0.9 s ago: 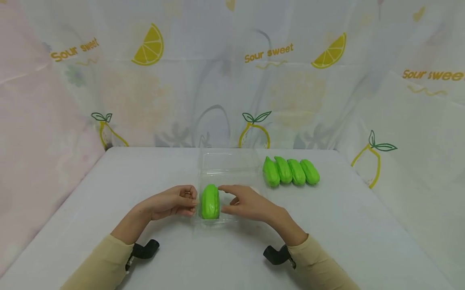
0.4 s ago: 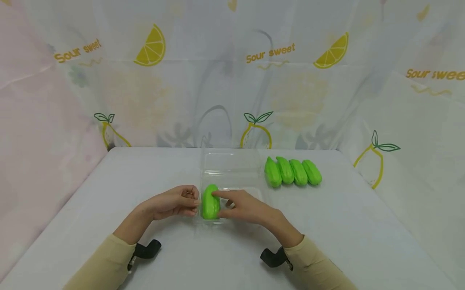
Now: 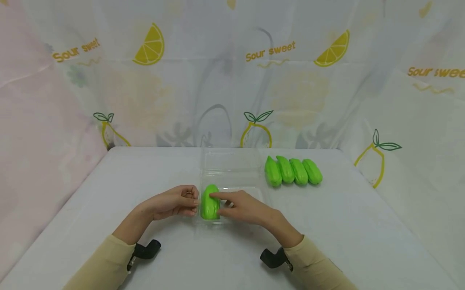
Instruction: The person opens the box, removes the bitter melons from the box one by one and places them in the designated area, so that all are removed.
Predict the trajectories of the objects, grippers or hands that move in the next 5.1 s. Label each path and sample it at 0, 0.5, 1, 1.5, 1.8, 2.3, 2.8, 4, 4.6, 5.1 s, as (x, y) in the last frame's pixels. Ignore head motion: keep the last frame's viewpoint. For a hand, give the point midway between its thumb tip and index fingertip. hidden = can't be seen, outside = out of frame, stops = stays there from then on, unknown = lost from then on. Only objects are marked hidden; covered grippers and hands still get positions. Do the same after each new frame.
green bitter melon: (211, 202) (213, 200) (216, 199) (218, 197) (220, 193) (225, 188) (230, 183) (254, 169) (266, 166) (275, 165)
right hand: (209, 205) (209, 204) (211, 202) (213, 201) (216, 198) (222, 192) (228, 186) (252, 172) (265, 167) (275, 165)

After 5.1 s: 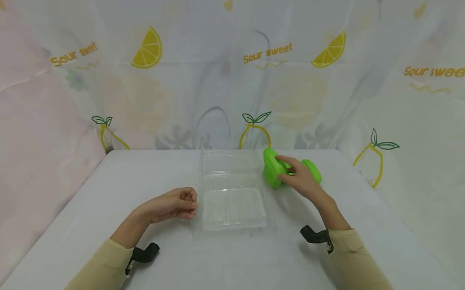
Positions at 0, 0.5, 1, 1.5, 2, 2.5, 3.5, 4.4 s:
green bitter melon: (274, 166) (283, 164) (294, 160) (304, 157) (315, 158) (321, 159) (325, 169) hidden
right hand: (274, 166) (283, 164) (293, 159) (304, 159) (314, 159) (322, 162) (325, 172) unknown

